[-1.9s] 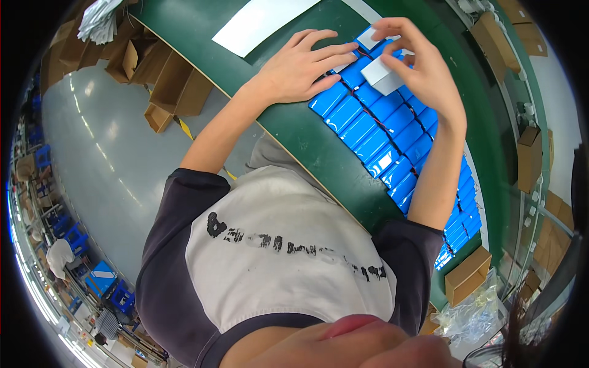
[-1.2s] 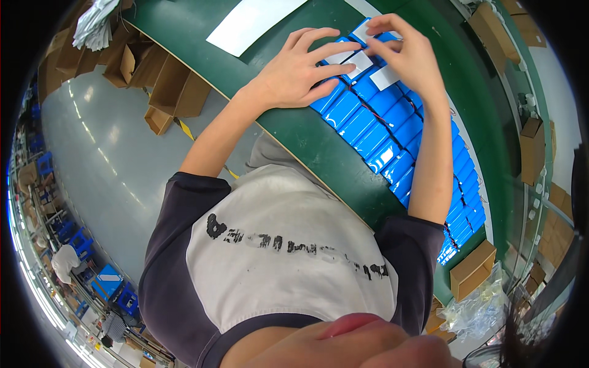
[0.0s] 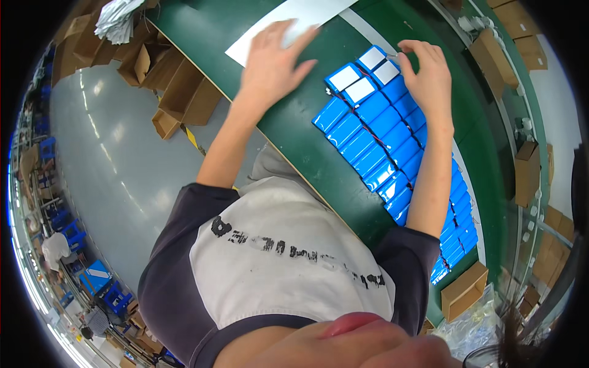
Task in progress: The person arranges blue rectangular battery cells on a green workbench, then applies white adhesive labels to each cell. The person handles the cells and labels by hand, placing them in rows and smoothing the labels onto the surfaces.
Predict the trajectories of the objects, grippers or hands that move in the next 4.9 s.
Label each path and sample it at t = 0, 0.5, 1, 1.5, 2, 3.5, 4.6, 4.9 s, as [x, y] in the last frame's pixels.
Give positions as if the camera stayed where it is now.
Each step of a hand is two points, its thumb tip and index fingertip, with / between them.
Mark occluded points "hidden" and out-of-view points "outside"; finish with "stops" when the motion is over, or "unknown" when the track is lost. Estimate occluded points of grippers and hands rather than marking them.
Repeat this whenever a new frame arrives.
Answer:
large white label backing sheet: [293, 20] [331, 52] [382, 93] [370, 90] [335, 77] [294, 160] [314, 161] [316, 154]
strip of white labels: hidden hidden hidden hidden hidden [364, 136] [383, 124] [393, 119]
left hand: [308, 54]/[314, 34] outside [367, 21]/[396, 41] [355, 15]/[380, 18] [348, 50]/[332, 23] [320, 135]/[331, 117] [353, 138]/[364, 115] [361, 130]/[365, 112]
right hand: [405, 53]/[402, 46] [377, 65]/[381, 55] [394, 38]/[378, 48] [404, 49]/[414, 22] [400, 54]/[376, 23] [370, 112]/[371, 103] [381, 97]/[380, 81] [386, 93]/[387, 78]

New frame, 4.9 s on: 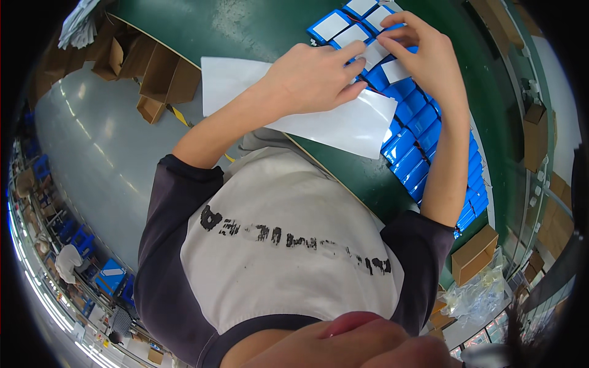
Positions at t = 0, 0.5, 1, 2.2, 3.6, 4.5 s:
large white label backing sheet: [308, 115] [315, 101] [348, 90] [318, 89] [336, 103] [405, 109]
strip of white labels: [396, 70] [414, 32] [410, 34] [394, 35] stops
left hand: [358, 85]/[361, 64] [366, 72]/[369, 57] [383, 41]/[382, 36] [368, 55]/[377, 50] [393, 59]/[408, 49] [361, 51]/[382, 74]
right hand: [384, 42]/[384, 26] [428, 32]/[424, 21] [425, 41]/[420, 31] [405, 28]/[416, 21] [430, 47]/[434, 36] [386, 92]/[380, 99]

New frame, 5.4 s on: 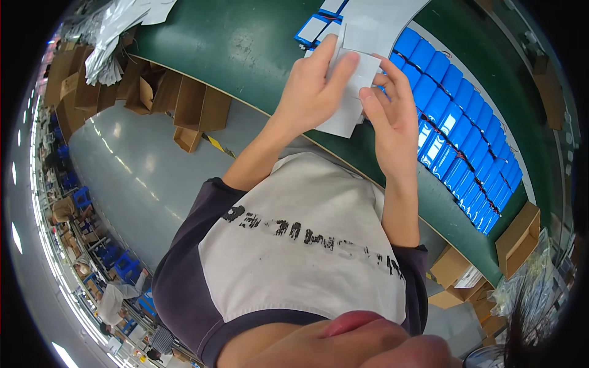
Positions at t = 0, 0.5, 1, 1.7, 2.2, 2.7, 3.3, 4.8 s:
large white label backing sheet: [366, 51] [353, 69] [218, 31] [214, 42] stops
strip of white labels: [348, 101] [386, 89] [417, 80] [396, 70] [389, 74] [426, 67] [378, 106] [375, 115]
left hand: [343, 50]/[351, 51] [338, 56]/[343, 27] [210, 32]/[204, 19] [360, 67]/[371, 55] [357, 70]/[369, 55] [382, 95]/[391, 70] [356, 107]/[350, 101] [327, 103]/[343, 84]
right hand: [359, 93]/[375, 59] [380, 95]/[366, 60] [422, 58]/[422, 57] [391, 50]/[394, 53] [382, 55]/[391, 55] [438, 56]/[422, 38] [374, 95]/[387, 102] [371, 83]/[374, 96]

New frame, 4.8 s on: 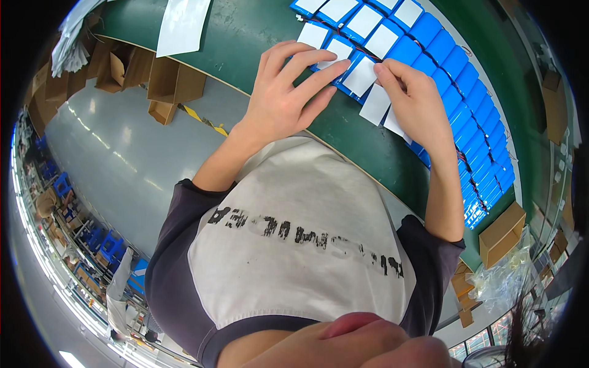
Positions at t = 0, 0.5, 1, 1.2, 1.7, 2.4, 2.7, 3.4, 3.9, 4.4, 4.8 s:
strip of white labels: [377, 103] [370, 99] [413, 95] [424, 81] [387, 103] [449, 33] [440, 35] [471, 39] [465, 45] [459, 52] [459, 52]
left hand: [323, 85]/[346, 67] [326, 88]/[347, 74] [327, 94]/[356, 76] [327, 93]/[361, 76] [336, 105]/[372, 100] [394, 32]/[413, 32] [391, 35]/[416, 34] [412, 34]/[441, 25] [414, 40]/[439, 32] unknown
right hand: [378, 68]/[377, 80] [369, 64]/[370, 75] [412, 65]/[416, 67] [421, 61]/[423, 59] [381, 79]/[383, 72] [435, 18]/outside [423, 20]/outside [467, 27]/[473, 9] [452, 25]/[446, 2] [459, 36]/[458, 33] [445, 29]/[444, 26]

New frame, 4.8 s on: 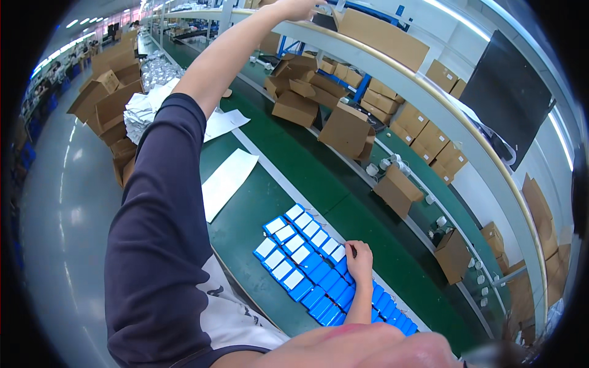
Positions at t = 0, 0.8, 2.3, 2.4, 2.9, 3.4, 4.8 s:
large white label backing sheet: [324, 16] [280, 12] [305, 279] [305, 273] [302, 264] [304, 256] [256, 278]
strip of white labels: hidden hidden hidden hidden [300, 277] [302, 271] [326, 279]
left hand: [310, 12]/[316, 8] outside [322, 235]/[332, 248] [320, 230]/[329, 242] [309, 245]/[320, 242] [297, 249]/[302, 231] [286, 276]/[300, 274]
right hand: [348, 246]/[348, 245] [376, 233]/[372, 223] [328, 269]/[313, 273] [329, 267]/[328, 265] [328, 260]/[337, 244] [317, 274]/[323, 249] [325, 264]/[326, 268]

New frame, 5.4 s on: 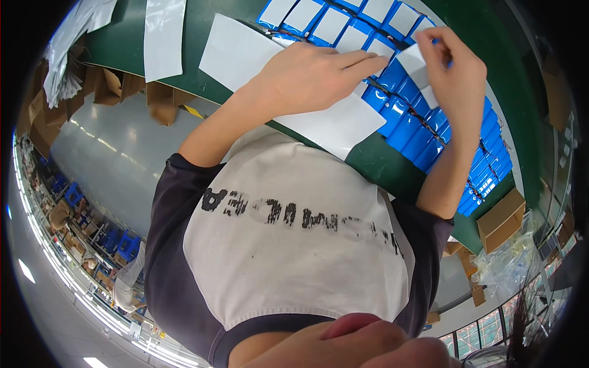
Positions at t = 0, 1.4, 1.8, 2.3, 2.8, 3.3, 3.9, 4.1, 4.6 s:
large white label backing sheet: [294, 97] [316, 102] [325, 98] [356, 94] [378, 104] [353, 117] [335, 99] [336, 95] [342, 111]
strip of white labels: [420, 74] [422, 97] [458, 85] [452, 61] [447, 66] [432, 67] [437, 59] [436, 60] [433, 55]
left hand: [344, 78]/[370, 69] [369, 92]/[409, 91] [380, 91]/[406, 87] [417, 63]/[419, 47] [436, 70]/[432, 53] [402, 93]/[398, 82] [408, 106]/[426, 98] [407, 99]/[425, 92] [402, 87]/[431, 74]
right hand: [417, 42]/[420, 38] [420, 78]/[415, 47] [461, 76]/[470, 48] [466, 68]/[467, 55] [452, 86]/[467, 69] [449, 74]/[457, 57] [446, 45]/[427, 25] [440, 43]/[429, 19] [458, 59]/[462, 45]

